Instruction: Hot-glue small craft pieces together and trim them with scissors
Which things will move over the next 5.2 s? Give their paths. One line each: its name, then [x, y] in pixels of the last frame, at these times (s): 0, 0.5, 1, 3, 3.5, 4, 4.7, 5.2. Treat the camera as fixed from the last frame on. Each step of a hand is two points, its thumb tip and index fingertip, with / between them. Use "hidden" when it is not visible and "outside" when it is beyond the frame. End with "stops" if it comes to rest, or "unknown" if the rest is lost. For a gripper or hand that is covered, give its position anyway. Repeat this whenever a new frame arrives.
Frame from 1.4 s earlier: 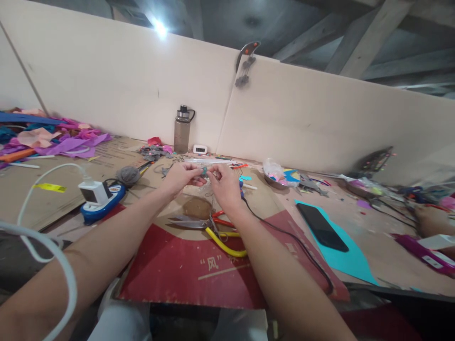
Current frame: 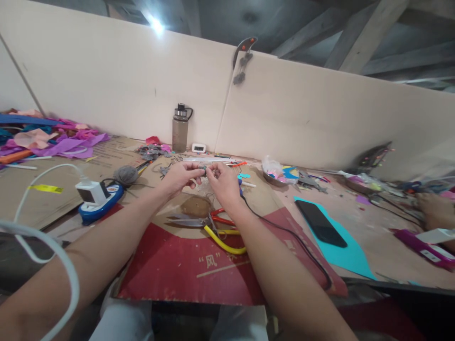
small teal craft piece wrapped in gray yarn: [205, 171] [181, 156] [144, 143] [187, 169] [185, 170] [182, 165] [184, 163] [185, 164]
blue hot glue gun: [240, 185] [240, 185] [240, 185] [235, 175] [234, 162] [216, 154] [208, 161] [207, 163]
left hand: [206, 172]/[204, 173] [183, 155]/[180, 156] [147, 142]/[144, 144] [188, 168]/[187, 171] [186, 169]/[184, 172] [184, 165]/[181, 169] [186, 164]/[184, 167] [186, 164]/[185, 167]
right hand: [208, 168]/[208, 172] [204, 172]/[201, 176] [253, 147]/[247, 153] [234, 179]/[234, 180] [226, 174]/[228, 167] [214, 168]/[213, 164] [207, 174]/[207, 162] [207, 175]/[207, 164]

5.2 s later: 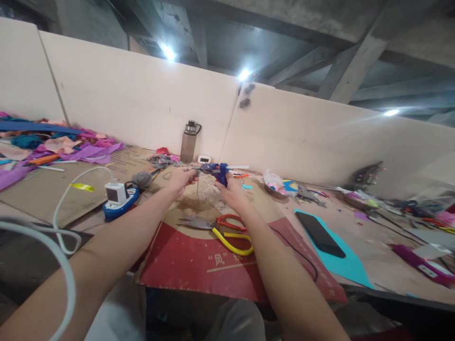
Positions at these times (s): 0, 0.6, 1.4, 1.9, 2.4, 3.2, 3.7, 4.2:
small teal craft piece wrapped in gray yarn: [197, 171] [197, 172] [198, 172] [197, 172] [198, 173] [198, 169] [209, 178] [211, 178]
blue hot glue gun: [218, 170] [217, 171] [217, 171] [217, 171] [217, 172] [234, 184] [244, 194] [244, 194]
left hand: [198, 172]/[196, 174] [198, 173]/[197, 174] [199, 173]/[197, 175] [200, 172]/[196, 175] [200, 173]/[197, 175] [199, 169]/[195, 171] [210, 178]/[208, 181] [212, 178]/[209, 177]
right hand: [217, 182]/[216, 172] [217, 182]/[216, 173] [217, 183]/[216, 173] [217, 182]/[217, 174] [217, 182]/[216, 174] [233, 189]/[237, 189] [206, 183]/[217, 176] [218, 180]/[218, 179]

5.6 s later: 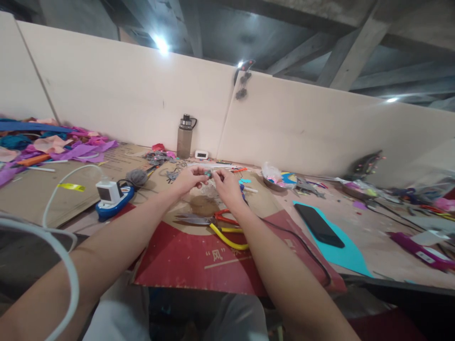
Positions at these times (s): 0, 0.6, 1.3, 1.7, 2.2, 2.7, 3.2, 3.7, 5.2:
left hand: [211, 178]/[209, 173] [210, 168]/[210, 173] [206, 176]/[206, 175] [208, 175]/[209, 175] [209, 178]/[209, 175] [208, 173]/[204, 173] [211, 174]/[208, 170] stops

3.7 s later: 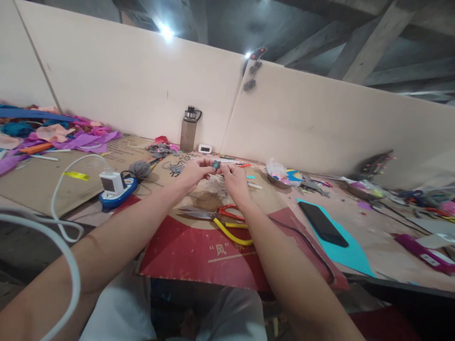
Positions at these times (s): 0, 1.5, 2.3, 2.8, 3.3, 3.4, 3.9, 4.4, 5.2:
left hand: [218, 171]/[216, 166] [218, 169]/[217, 167] [214, 171]/[212, 174] [217, 168]/[214, 173] [217, 171]/[210, 168] [217, 172]/[213, 167] [212, 169]/[211, 168] [214, 168]/[212, 165] [217, 168]/[215, 168]

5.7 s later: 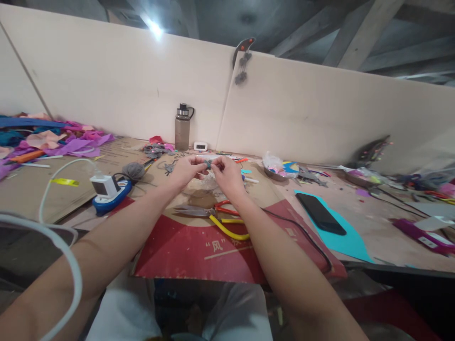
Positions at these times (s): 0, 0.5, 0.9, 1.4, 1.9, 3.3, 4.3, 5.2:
small teal craft piece wrapped in gray yarn: [208, 165] [210, 164] [211, 165] [207, 163] [171, 143] [192, 152] [188, 149] [189, 148]
blue hot glue gun: hidden hidden hidden hidden [229, 176] hidden [217, 150] [214, 150]
left hand: [210, 166]/[208, 164] [211, 163]/[207, 163] [212, 164]/[210, 165] [208, 160]/[206, 163] [171, 141]/[171, 143] [191, 150]/[190, 151] [187, 149]/[187, 150] [188, 148]/[187, 149]

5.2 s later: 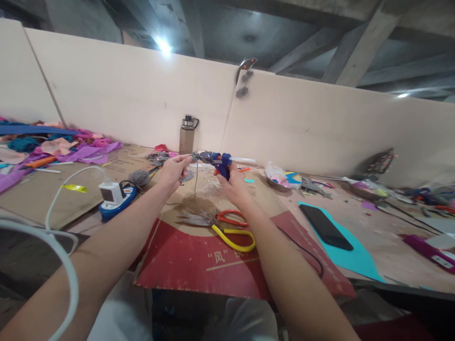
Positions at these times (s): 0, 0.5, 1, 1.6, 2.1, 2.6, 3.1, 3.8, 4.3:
small teal craft piece wrapped in gray yarn: [194, 157] [195, 156] [195, 156] [195, 158] [196, 159] [189, 156] [199, 158] [213, 170] [214, 169]
blue hot glue gun: [218, 160] [217, 160] [216, 161] [216, 162] [217, 162] [226, 158] [233, 186] [247, 192] [247, 192]
left hand: [193, 157]/[192, 158] [193, 157]/[192, 157] [194, 157]/[193, 158] [194, 158]/[194, 158] [195, 158]/[194, 158] [188, 157]/[186, 157] [197, 160]/[197, 160] [215, 168]/[213, 168] [214, 169]/[214, 168]
right hand: [220, 175]/[218, 167] [219, 174]/[218, 165] [218, 175]/[218, 166] [217, 175]/[216, 168] [218, 176]/[217, 167] [225, 171]/[226, 167] [237, 181]/[241, 182] [219, 171]/[219, 171] [219, 170]/[217, 174]

